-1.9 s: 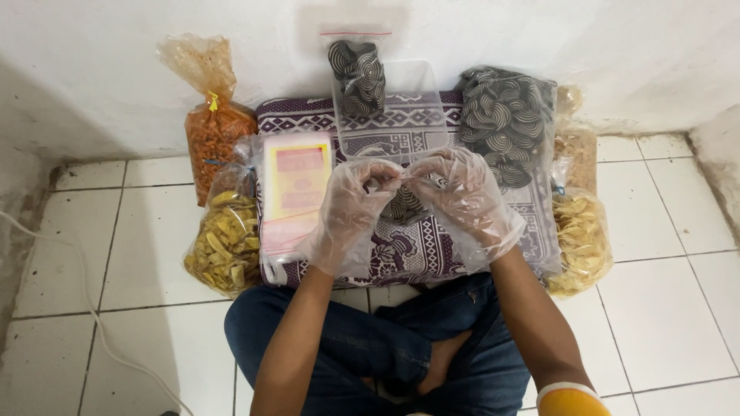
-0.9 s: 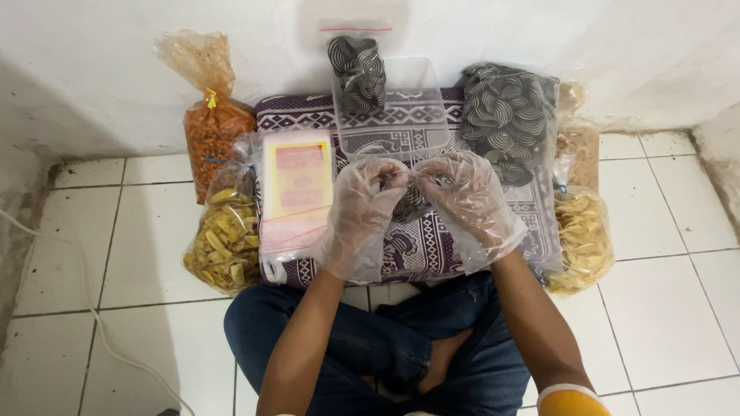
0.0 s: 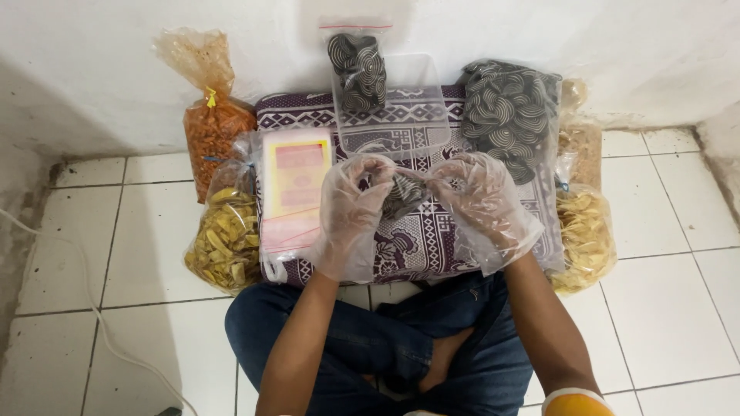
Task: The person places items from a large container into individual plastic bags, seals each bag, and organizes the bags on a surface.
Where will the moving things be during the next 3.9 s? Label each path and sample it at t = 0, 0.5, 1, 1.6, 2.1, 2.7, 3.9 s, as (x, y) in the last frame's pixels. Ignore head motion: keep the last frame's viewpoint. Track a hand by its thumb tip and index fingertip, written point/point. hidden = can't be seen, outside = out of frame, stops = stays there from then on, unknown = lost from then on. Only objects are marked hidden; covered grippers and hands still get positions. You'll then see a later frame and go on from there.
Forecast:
zip bag filled with black spiral crackers: (405, 194) (409, 196) (405, 196) (408, 196) (408, 201) (411, 203) (401, 209)
left hand: (400, 175)/(393, 162) (410, 177)/(410, 164) (393, 169)/(403, 164) (403, 170)/(400, 156) (414, 180)/(406, 156) (416, 188)/(408, 166) (401, 176)/(386, 175)
right hand: (426, 183)/(427, 159) (426, 185)/(426, 162) (430, 184)/(431, 160) (426, 180)/(427, 158) (419, 178)/(418, 157) (417, 176)/(417, 154) (414, 171)/(413, 150)

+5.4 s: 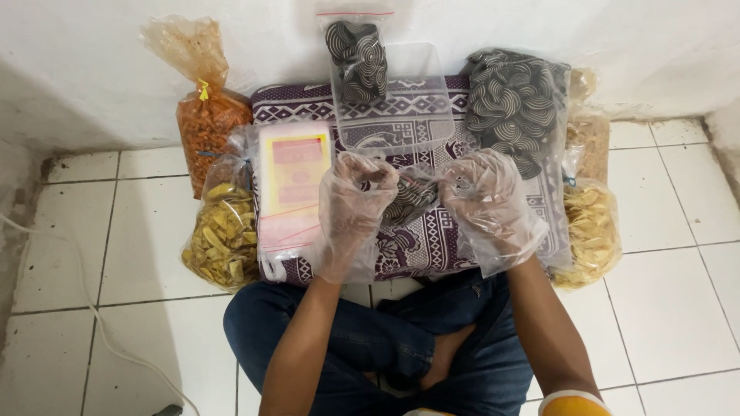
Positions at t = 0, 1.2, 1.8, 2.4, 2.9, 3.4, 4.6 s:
zip bag filled with black spiral crackers: (410, 196) (415, 200) (407, 204) (404, 135) (355, 91) (355, 90) (347, 93)
left hand: (399, 175)/(376, 173) (416, 182)/(402, 179) (405, 187)/(384, 173) (402, 235)/(394, 218) (406, 236)/(406, 226) stops
right hand: (446, 166)/(444, 143) (434, 161)/(430, 138) (434, 161)/(429, 139) (451, 103)/(444, 80) (362, 48)/(363, 58) (357, 46)/(363, 32) (351, 127)/(369, 102)

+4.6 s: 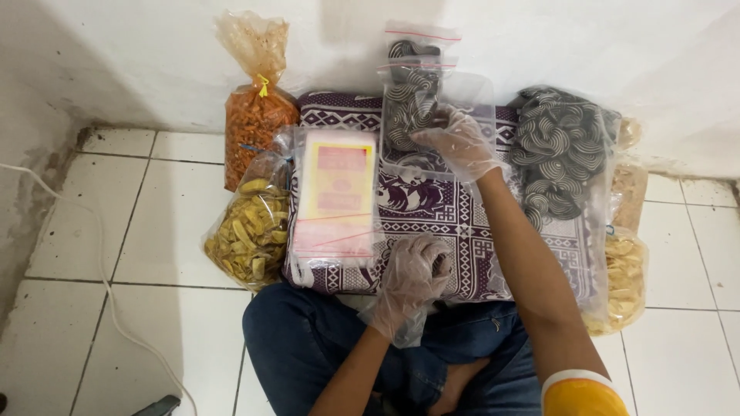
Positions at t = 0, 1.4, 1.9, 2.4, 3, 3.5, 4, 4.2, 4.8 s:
clear zip bag with red seal: hidden hidden hidden hidden (338, 220) (341, 224) (370, 237) (392, 243) (414, 250)
left hand: (451, 255)/(447, 247) (318, 240)/(290, 222) (316, 234)/(283, 225) (316, 243)/(287, 227) (314, 246)/(287, 229) (328, 237)/(314, 236) (366, 261)/(350, 247) (395, 269)/(369, 247) (409, 272)/(409, 272)
right hand: (407, 142)/(427, 119) (365, 232)/(362, 211) (350, 234)/(354, 217) (364, 225)/(368, 214) (375, 239)/(372, 207) (359, 240)/(370, 216) (400, 246)/(403, 239) (399, 261)/(405, 253) (402, 288)/(420, 280)

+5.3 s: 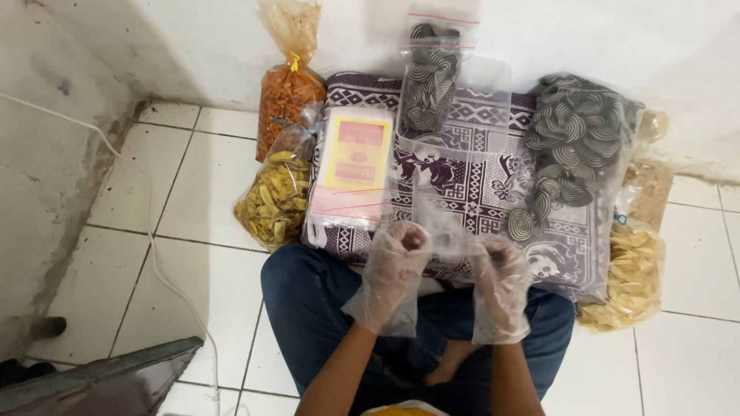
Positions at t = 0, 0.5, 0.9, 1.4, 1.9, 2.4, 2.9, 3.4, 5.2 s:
clear zip bag with red seal: (445, 225) (453, 226) (445, 217) (446, 220) (443, 208) (432, 201) (445, 184) (434, 196) (432, 205)
black spiral cracker: (520, 223) (520, 223) (520, 223) (520, 223) (520, 223) (520, 223) (520, 223) (520, 223) (541, 256)
left hand: (435, 244)/(430, 240) (436, 249)/(435, 241) (448, 251)/(435, 233) (484, 237)/(451, 189) (446, 202)/(437, 172) (454, 224)/(419, 171) (456, 193)/(451, 187) (449, 203)/(435, 190) (433, 209)/(422, 177)
right hand: (467, 248)/(475, 244) (460, 239)/(478, 223) (456, 235)/(475, 217) (471, 224)/(484, 200) (476, 215)/(499, 184) (498, 308)/(494, 293) (521, 256)/(533, 233) (511, 235)/(520, 219) (546, 258)/(551, 265)

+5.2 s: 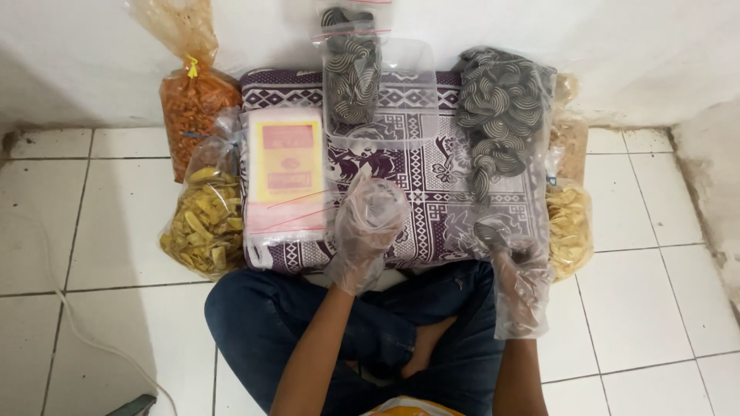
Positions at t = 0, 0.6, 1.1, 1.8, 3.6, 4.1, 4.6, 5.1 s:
clear zip bag with red seal: (377, 203) (389, 196) (396, 201) (390, 191) (398, 188) (408, 199) (401, 195) (409, 189)
black spiral cracker: (490, 236) (490, 247) (415, 193) (389, 207) (385, 196) (388, 208) stops
left hand: (378, 209)/(361, 175) (402, 197)/(381, 164) (420, 200)/(390, 162) (421, 205)/(378, 164) (393, 203)/(358, 178) (402, 209)/(397, 190) (394, 197)/(366, 193) (403, 210)/(373, 200)
right hand: (495, 238)/(501, 244) (491, 249)/(494, 249) (427, 201)/(436, 198) (410, 207)/(423, 174) (459, 167)/(439, 186) (479, 181)/(449, 192) (439, 227)/(439, 217) (490, 281)/(482, 271)

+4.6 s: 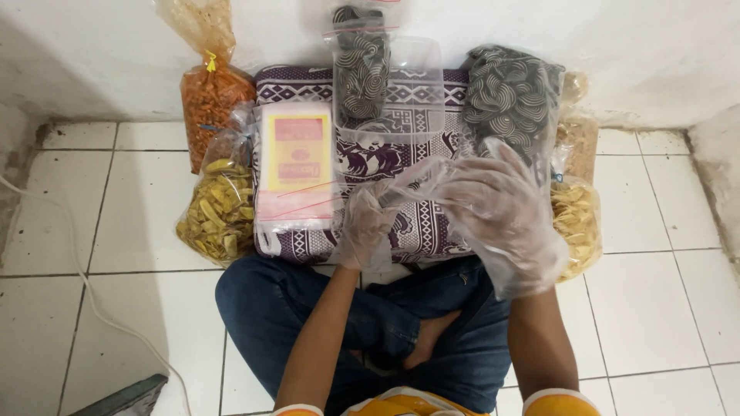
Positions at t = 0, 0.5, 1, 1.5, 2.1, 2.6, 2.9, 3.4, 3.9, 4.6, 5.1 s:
black spiral cracker: (487, 179) (487, 179) (487, 179) (487, 179) (487, 179) (478, 177) (478, 189) (487, 193) (486, 216) (470, 196) (433, 180)
left hand: (400, 187)/(373, 182) (408, 199)/(379, 190) (404, 201)/(383, 189) (398, 201)/(388, 191) (401, 200)/(387, 187) (399, 203)/(384, 188) (400, 202)/(385, 186) (400, 203)/(384, 186) (397, 202)/(382, 186) (406, 200)/(372, 181) (399, 216)/(383, 204)
right hand: (437, 205)/(437, 193) (489, 264)/(482, 255) (478, 214)/(487, 195) (474, 202)/(487, 191) (487, 194)/(494, 199) (465, 189)/(478, 180) (454, 194)/(469, 179) (461, 189)/(474, 195) (498, 221)/(487, 201) (452, 202)/(456, 195) (419, 181)/(423, 173)

